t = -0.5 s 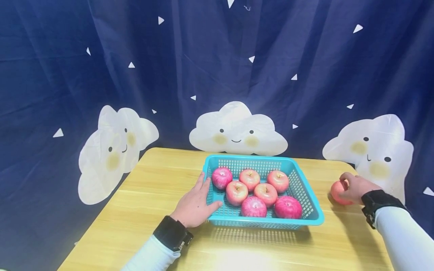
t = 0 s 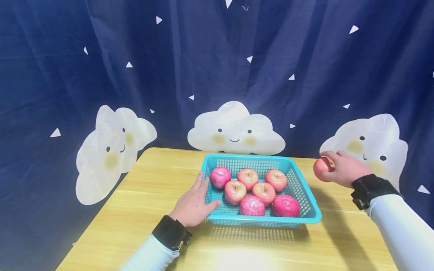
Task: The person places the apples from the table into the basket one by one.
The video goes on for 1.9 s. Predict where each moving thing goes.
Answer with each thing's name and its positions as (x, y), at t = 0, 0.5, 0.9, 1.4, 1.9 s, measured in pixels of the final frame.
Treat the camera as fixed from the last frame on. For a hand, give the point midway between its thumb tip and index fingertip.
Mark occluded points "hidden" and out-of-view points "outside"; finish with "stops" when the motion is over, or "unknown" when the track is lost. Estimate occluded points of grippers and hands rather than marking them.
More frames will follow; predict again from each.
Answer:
light red apple: (323, 169) (273, 172) (244, 182) (227, 194) (221, 203)
right hand: (320, 167) (271, 173) (242, 182) (224, 195) (217, 203)

